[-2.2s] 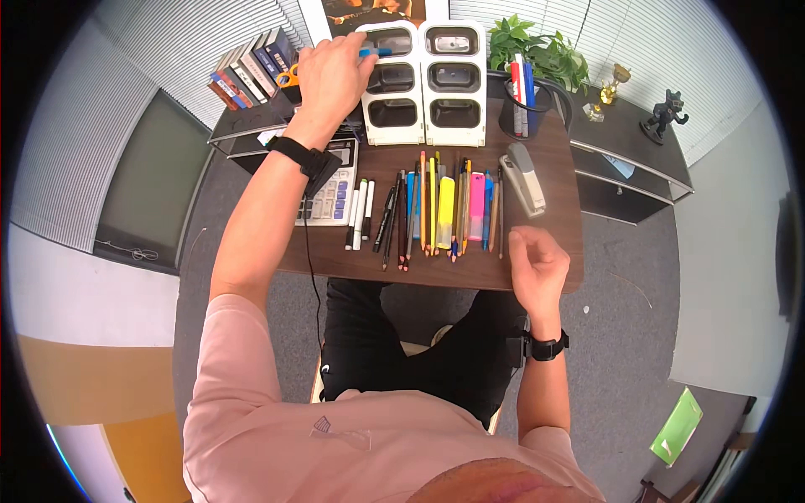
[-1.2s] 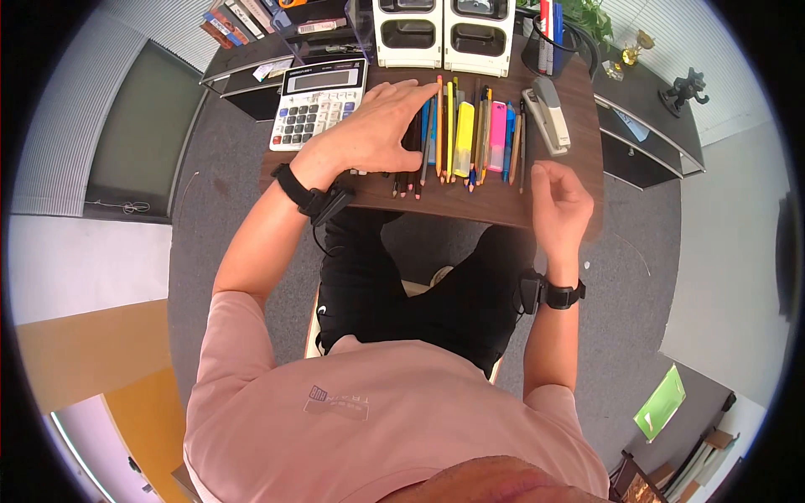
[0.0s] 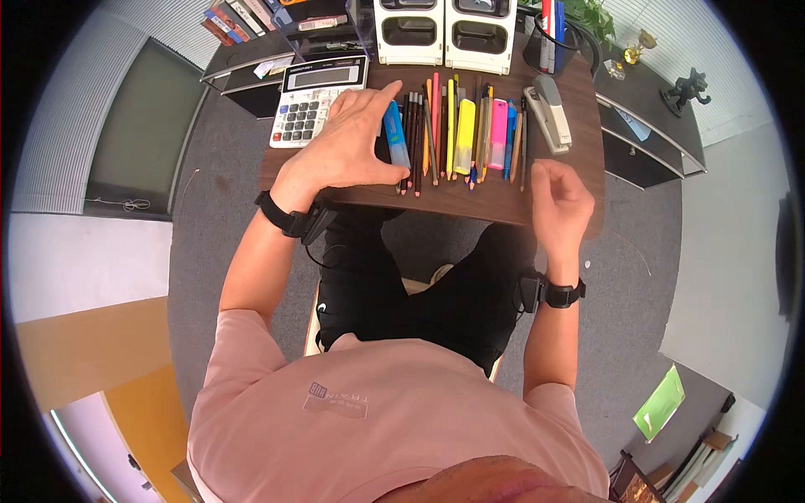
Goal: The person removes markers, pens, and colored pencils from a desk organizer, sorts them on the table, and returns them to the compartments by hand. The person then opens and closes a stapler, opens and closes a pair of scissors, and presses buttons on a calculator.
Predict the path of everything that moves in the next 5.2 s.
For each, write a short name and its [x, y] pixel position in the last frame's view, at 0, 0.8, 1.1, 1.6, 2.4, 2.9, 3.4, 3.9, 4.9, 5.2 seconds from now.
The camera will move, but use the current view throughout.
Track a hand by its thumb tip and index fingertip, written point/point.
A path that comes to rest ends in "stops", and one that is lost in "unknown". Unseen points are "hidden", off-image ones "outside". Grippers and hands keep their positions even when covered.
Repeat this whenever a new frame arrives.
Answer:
blue highlighter: [396, 133] [397, 132] [396, 120] [392, 107] [385, 83] [395, 51] [399, 46] [398, 53] outside outside
left hand: [396, 169]/[398, 84] [400, 164]/[392, 102] [407, 140]/[397, 97] [405, 116]/[399, 93] [390, 102]/[384, 72] [399, 95]/[395, 53] [404, 80]/[402, 42] [403, 77]/[397, 45] [403, 20]/outside outside

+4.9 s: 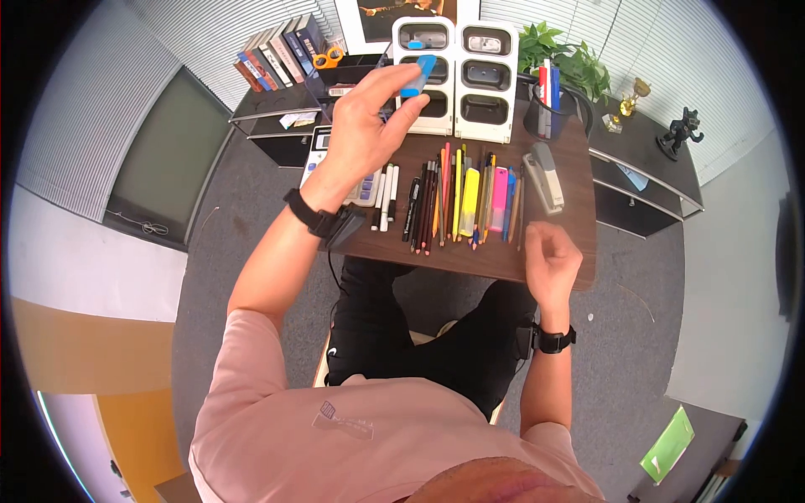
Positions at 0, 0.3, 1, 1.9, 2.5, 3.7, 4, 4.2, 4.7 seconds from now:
blue highlighter: [419, 75] [428, 53] [428, 45] stops
yellow highlighter: [469, 201] [469, 201] [469, 201] [469, 201] [469, 201] [411, 214] [398, 233] [382, 229] [383, 180]
left hand: [419, 100]/[417, 70] [436, 68]/[433, 43] [430, 61]/[425, 37] [376, 212]/[369, 223] [375, 209]/[371, 217] [398, 236]/[382, 189] [406, 246]/[399, 210] [387, 244]/[383, 217] [383, 228]/[391, 215]
right hand: [533, 227]/[533, 227] [532, 228]/[532, 228] [531, 227]/[532, 228] [533, 226]/[533, 226] [479, 240]/[485, 159] [442, 236]/[405, 170] [442, 232]/[389, 198] [427, 214]/[420, 184] [443, 184]/[438, 149]

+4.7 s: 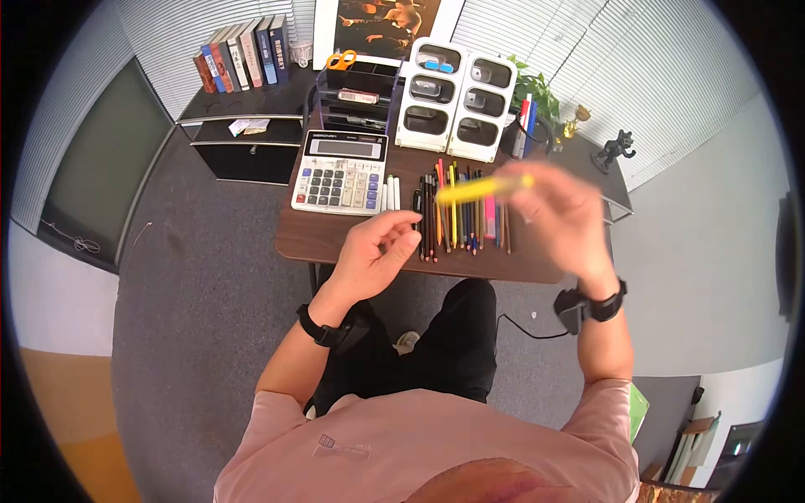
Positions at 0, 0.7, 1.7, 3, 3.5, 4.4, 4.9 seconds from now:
yellow highlighter: [484, 189] [431, 53] hidden [424, 60] stops
pink highlighter: [489, 216] [489, 216] [489, 216] [482, 235] [442, 275] [483, 63] [453, 61]
left hand: [416, 236]/[418, 224] [393, 244]/[391, 239] [395, 240]/[392, 237] [408, 249]/[404, 213] [441, 286]/[436, 265] [386, 235]/[379, 243] [384, 237]/[378, 241]
right hand: [511, 196]/[503, 168] [436, 56]/[440, 45] [506, 223]/[502, 160] [497, 271]/[465, 181] [462, 283]/[440, 223] [492, 74]/[496, 57] [463, 70]/[469, 54]

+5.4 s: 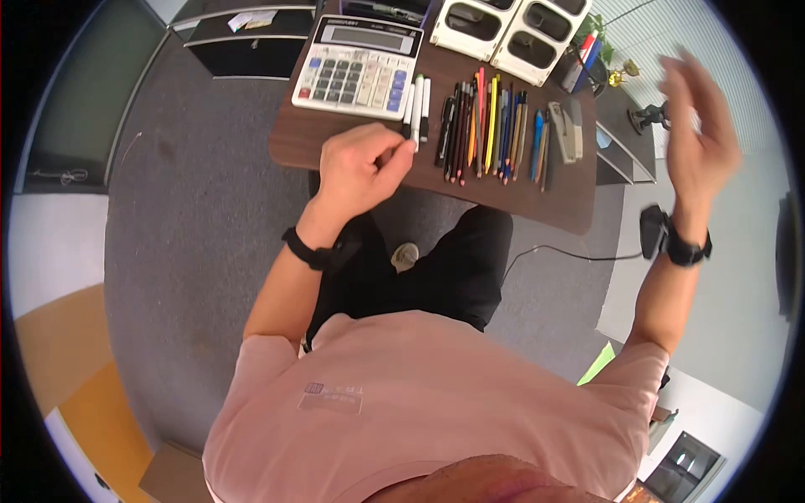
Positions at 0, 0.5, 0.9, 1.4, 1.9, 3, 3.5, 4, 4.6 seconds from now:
left hand: [409, 146]/[399, 151] [411, 141]/[397, 147] [411, 142]/[399, 144] [416, 144]/[399, 138] [455, 155]/[433, 150] [413, 142]/[395, 139] [422, 148]/[397, 133] [417, 146]/[398, 130] [409, 147]/[390, 139]

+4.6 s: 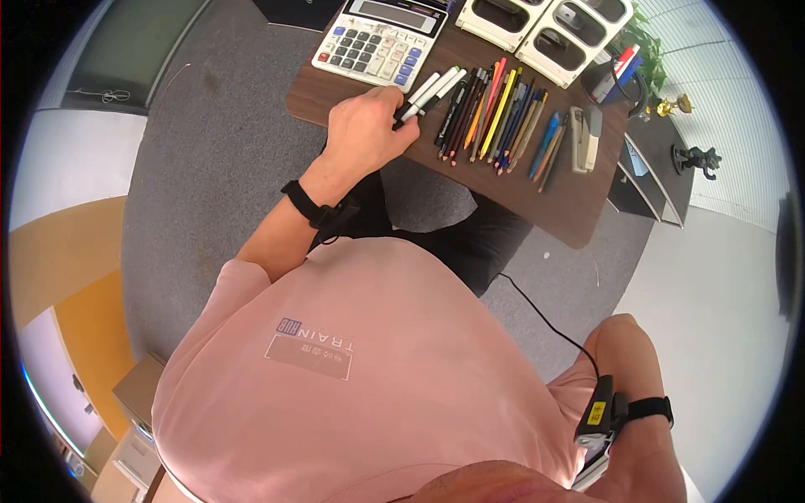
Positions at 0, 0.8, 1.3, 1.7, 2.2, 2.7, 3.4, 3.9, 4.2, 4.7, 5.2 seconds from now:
blue pen: [545, 145] [545, 145] [545, 145] [545, 145] [545, 145] [543, 136] [541, 134] [483, 105] [487, 82] outside outside
white markers with black caps: [426, 97] [434, 92] [432, 93] [437, 90] [442, 89] [442, 87] stops
left hand: [411, 120]/[395, 110] [414, 121]/[391, 113] [416, 115]/[394, 109] [414, 117]/[398, 100] [415, 113]/[413, 103] [413, 115]/[413, 106] [411, 113]/[411, 108] [460, 162]/[452, 152] [462, 122]/[442, 124] [496, 2]/outside [470, 90]/[449, 89]

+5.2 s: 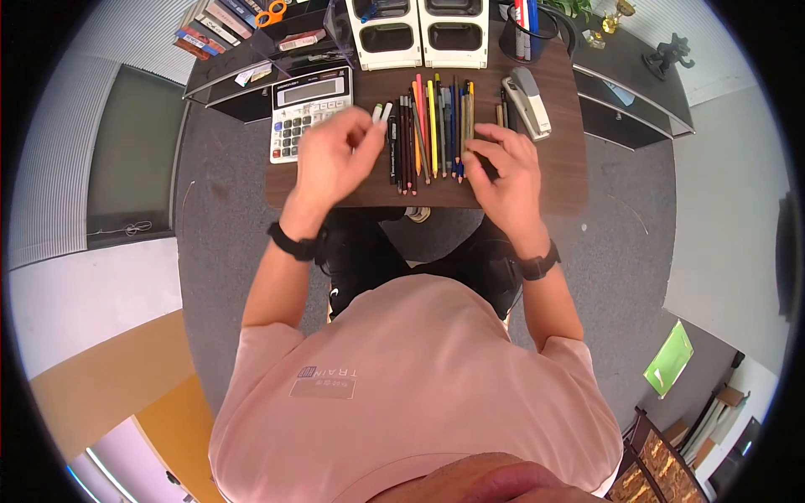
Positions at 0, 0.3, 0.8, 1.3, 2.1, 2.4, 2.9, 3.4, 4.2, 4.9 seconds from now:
gray pen with translucent cap: [448, 122] [448, 122] [448, 122] [449, 120] [454, 120] [452, 121] [459, 113] [365, 139] [373, 143] [383, 133]
gray pen with translucent cap: hidden hidden [421, 122] [421, 122] [421, 122] [421, 122] [421, 122] [421, 122] [426, 123] [427, 105]
bunch of blue and yellow colored pencils: [463, 127] [462, 120] [467, 114] [469, 112] [471, 109] [467, 107] [467, 108] [452, 120] stops
left hand: [382, 127]/[368, 135] [417, 186]/[416, 159] [432, 202]/[431, 154] [439, 204]/[437, 155] [384, 175]/[375, 153] [385, 176]/[375, 158] [380, 174]/[374, 160] [369, 150]/[384, 165] [380, 147]/[372, 172] [384, 136]/[394, 153]
right hand: [470, 160]/[470, 146] [453, 155]/[452, 141] [452, 154]/[455, 144] [455, 154]/[459, 142] [459, 153]/[473, 145] [455, 155]/[469, 146] [466, 144]/[479, 140] [385, 184]/[399, 184] [432, 148]/[445, 147] [437, 144]/[452, 141]

